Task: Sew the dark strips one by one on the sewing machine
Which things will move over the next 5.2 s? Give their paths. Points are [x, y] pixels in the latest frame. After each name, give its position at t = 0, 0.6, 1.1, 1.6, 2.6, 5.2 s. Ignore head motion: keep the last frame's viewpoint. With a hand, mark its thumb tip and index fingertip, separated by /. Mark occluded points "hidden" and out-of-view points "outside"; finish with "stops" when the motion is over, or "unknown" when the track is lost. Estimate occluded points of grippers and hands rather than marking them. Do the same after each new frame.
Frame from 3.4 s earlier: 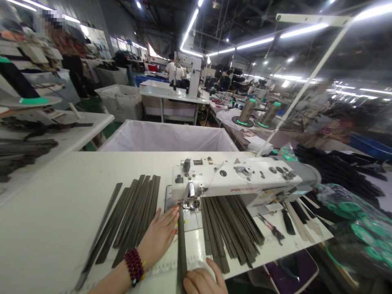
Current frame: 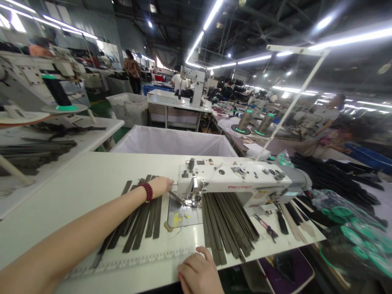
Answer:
dark olive fabric strip: hidden [161, 241] [184, 243] [185, 241] [184, 218] [162, 190]
right hand: [183, 270]/[179, 273] outside [187, 270]/[184, 271] [195, 268]/[189, 268] [194, 227]/[191, 229] unknown

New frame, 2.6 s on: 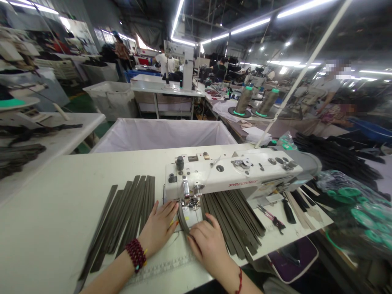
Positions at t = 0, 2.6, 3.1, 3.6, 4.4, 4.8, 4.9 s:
dark olive fabric strip: [183, 219] [155, 192] stops
dark olive fabric strip: hidden [188, 254] [186, 262] [185, 248] [184, 240] [184, 226] [183, 224]
left hand: [176, 221]/[179, 207] [174, 228]/[182, 223] [175, 228]/[182, 227] [173, 229]/[180, 216] [174, 223]/[180, 210] [175, 220]/[179, 207] [175, 219]/[179, 207]

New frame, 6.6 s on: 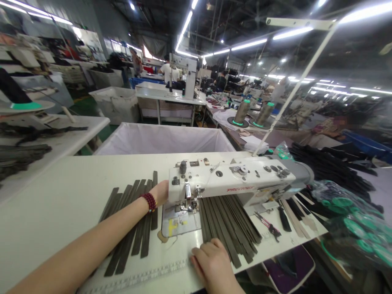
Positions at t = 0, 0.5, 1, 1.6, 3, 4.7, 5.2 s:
dark olive fabric strip: [139, 200] [113, 191] [178, 255] [181, 247] [179, 218] [143, 224] hidden
dark olive fabric strip: hidden hidden hidden hidden hidden [226, 227] [182, 262]
right hand: [195, 252]/[196, 258] [184, 281]/[180, 285] [187, 293]/[181, 293] [192, 282]/[182, 277] [186, 227]/[186, 232] [241, 255]/[235, 247] unknown

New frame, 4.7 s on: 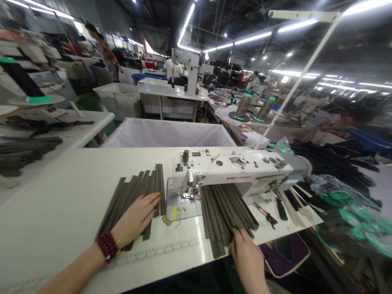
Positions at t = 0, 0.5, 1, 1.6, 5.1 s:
dark olive fabric strip: [225, 214] [185, 242] [183, 232] [184, 226] [182, 231]
left hand: [154, 212]/[162, 200] [172, 232]/[183, 220] [175, 217]/[182, 206] [176, 213]/[181, 201] [175, 221]/[182, 209]

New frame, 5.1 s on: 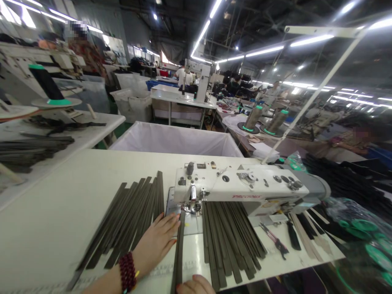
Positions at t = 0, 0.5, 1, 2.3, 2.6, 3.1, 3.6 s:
dark olive fabric strip: [179, 251] [178, 254] [180, 248] [183, 227] [183, 223] [182, 218] [182, 214]
left hand: [173, 237]/[182, 224] [173, 237]/[181, 225] [174, 228]/[182, 218] [176, 222]/[181, 212] stops

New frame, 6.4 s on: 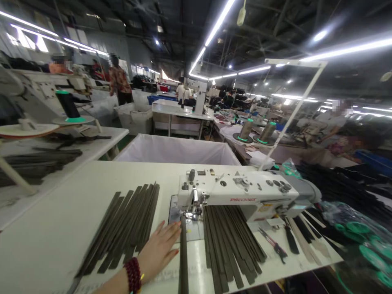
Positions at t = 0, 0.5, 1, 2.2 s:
dark olive fabric strip: [183, 257] [183, 258] [185, 257] [184, 228]
left hand: [175, 247]/[183, 231] [177, 242]/[183, 226] [178, 239]/[184, 224] [178, 233]/[183, 219]

